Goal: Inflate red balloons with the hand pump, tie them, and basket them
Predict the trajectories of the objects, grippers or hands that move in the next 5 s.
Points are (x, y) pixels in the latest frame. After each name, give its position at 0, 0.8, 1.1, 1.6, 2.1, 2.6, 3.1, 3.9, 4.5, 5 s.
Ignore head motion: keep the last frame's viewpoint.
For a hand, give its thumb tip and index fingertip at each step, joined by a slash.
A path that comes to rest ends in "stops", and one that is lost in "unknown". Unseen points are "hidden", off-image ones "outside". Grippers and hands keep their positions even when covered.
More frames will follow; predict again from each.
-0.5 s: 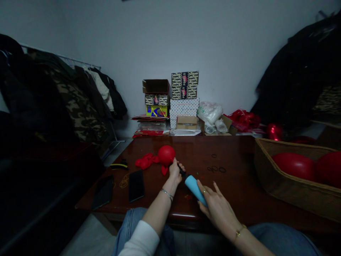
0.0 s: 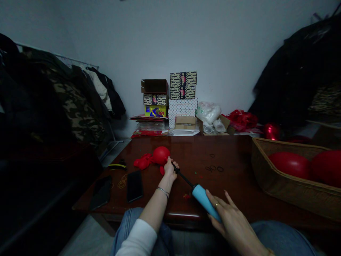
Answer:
red balloon: (161, 155) (166, 151) (165, 146) (163, 156) (160, 150) (166, 152) (165, 151) (168, 154) (163, 152) (168, 153)
blue hand pump: (200, 194) (191, 186) (196, 190) (186, 176) (194, 188) (194, 184) (191, 182) (189, 178) (201, 196) (189, 179)
left hand: (169, 155)/(172, 160) (174, 153)/(176, 159) (171, 149)/(175, 155) (174, 154)/(176, 159) (168, 152)/(171, 157) (173, 154)/(176, 158) (173, 154)/(175, 158) (176, 156)/(178, 161) (170, 153)/(173, 158) (175, 154)/(178, 160)
right hand: (213, 213)/(205, 191) (199, 202)/(195, 183) (206, 209)/(201, 187) (193, 187)/(190, 171) (205, 207)/(198, 185) (205, 199)/(198, 180) (199, 197)/(195, 178) (197, 191)/(194, 174) (213, 216)/(206, 193) (197, 192)/(192, 176)

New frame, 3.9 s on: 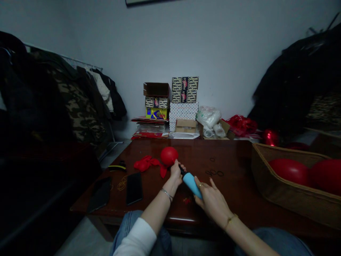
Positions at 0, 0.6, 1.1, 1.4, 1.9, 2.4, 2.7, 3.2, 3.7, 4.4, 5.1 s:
red balloon: (169, 156) (164, 155) (169, 155) (165, 152) (170, 150) (170, 152) (171, 150) (167, 147) (172, 149) (170, 147) (167, 150)
blue hand pump: (190, 181) (201, 200) (190, 183) (186, 180) (212, 205) (192, 182) (199, 190) (206, 193) (199, 186) (208, 196) (209, 201)
left hand: (177, 159)/(179, 164) (171, 156)/(174, 161) (176, 157)/(179, 163) (173, 155)/(175, 160) (179, 152)/(181, 157) (180, 155)/(182, 160) (178, 154)/(181, 158) (181, 151)/(183, 156) (180, 153)/(183, 158) (179, 151)/(182, 155) (178, 152)/(180, 156)
right hand: (198, 195)/(195, 177) (214, 222)/(207, 197) (198, 196)/(193, 179) (194, 195)/(190, 178) (231, 239)/(221, 208) (204, 204)/(201, 180) (216, 222)/(209, 191) (226, 224)/(216, 193) (214, 213)/(206, 186) (228, 229)/(218, 198) (232, 237)/(220, 204)

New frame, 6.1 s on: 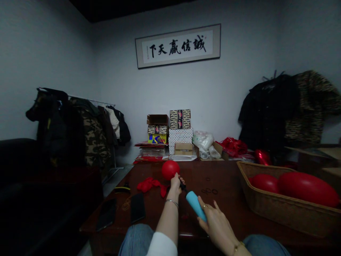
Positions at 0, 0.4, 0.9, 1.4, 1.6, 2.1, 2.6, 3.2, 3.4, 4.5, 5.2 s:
blue hand pump: (193, 201) (204, 213) (192, 198) (204, 216) (204, 211) (196, 201) (208, 214) (196, 202) (204, 212) (205, 212) (196, 200)
left hand: (177, 173)/(179, 176) (177, 172)/(179, 175) (183, 175)/(184, 178) (179, 172)/(180, 176) (182, 172)/(184, 177) (184, 175)/(185, 179) (181, 174)/(182, 178) (182, 177)/(183, 180) (179, 176)/(181, 179) (177, 175)/(179, 179) (180, 176)/(182, 180)
right hand: (203, 217)/(197, 198) (217, 236)/(208, 213) (200, 210)/(197, 195) (218, 243)/(210, 220) (218, 234)/(210, 210) (206, 217)/(201, 198) (223, 237)/(213, 211) (206, 219)/(201, 199) (217, 235)/(208, 209) (218, 234)/(209, 209) (206, 215)/(200, 197)

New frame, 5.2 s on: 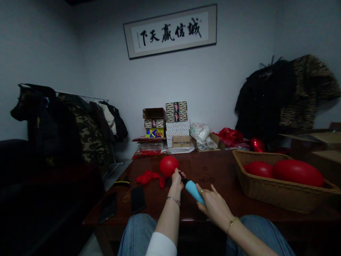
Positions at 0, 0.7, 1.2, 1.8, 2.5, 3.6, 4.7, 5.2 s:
red balloon: (169, 166) (163, 166) (169, 167) (162, 170) (166, 167) (165, 168) stops
blue hand pump: (192, 189) (205, 203) (191, 189) (204, 204) (191, 192) (190, 191) (191, 192) (205, 205)
left hand: (177, 167)/(179, 171) (174, 167)/(176, 169) (175, 167)/(179, 172) (167, 167)/(171, 171) (175, 169)/(177, 172) (176, 170)/(178, 172) (176, 170)/(178, 173) (173, 167)/(175, 171)
right hand: (202, 202)/(196, 186) (220, 223)/(210, 200) (200, 202)/(195, 185) (219, 225)/(208, 202) (200, 206)/(195, 188) (198, 205)/(194, 188) (200, 206)/(194, 189) (219, 227)/(209, 204)

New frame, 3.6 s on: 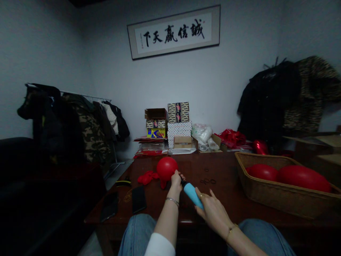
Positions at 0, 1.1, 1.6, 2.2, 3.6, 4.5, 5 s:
blue hand pump: (191, 192) (192, 193) (206, 207) (193, 192) (200, 206) (194, 196) (202, 208)
right hand: (200, 206)/(195, 189) (201, 207)/(196, 190) (221, 230)/(210, 206) (202, 206)/(196, 189) (211, 225)/(204, 203) (202, 210)/(198, 192) (217, 230)/(207, 206)

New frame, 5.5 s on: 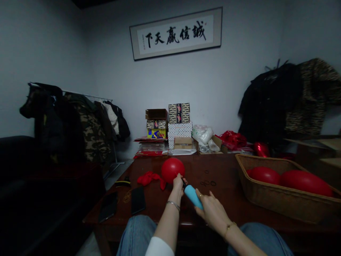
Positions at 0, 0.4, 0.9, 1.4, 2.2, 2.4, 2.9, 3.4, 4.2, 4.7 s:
red balloon: (173, 171) (163, 171) (169, 168) (164, 172) (171, 167) (165, 172) (163, 169) (174, 165) (165, 173) (170, 171)
blue hand pump: (192, 194) (196, 207) (196, 200) (193, 203) (190, 193) (188, 195) (201, 210) (191, 194) (198, 205) (193, 198)
left hand: (181, 173)/(182, 177) (173, 174)/(173, 176) (178, 173)/(179, 175) (174, 174)/(175, 176) (178, 172)/(180, 175) (177, 173)/(178, 175) (173, 169)/(174, 172) (181, 170)/(182, 174) (175, 171)/(176, 174) (178, 174)/(180, 177)
right hand: (199, 207)/(196, 190) (208, 226)/(201, 205) (207, 216)/(201, 197) (204, 220)/(198, 200) (196, 205)/(195, 189) (196, 208)/(193, 191) (214, 232)/(205, 208) (199, 206)/(195, 192) (209, 223)/(202, 202) (201, 214)/(196, 196)

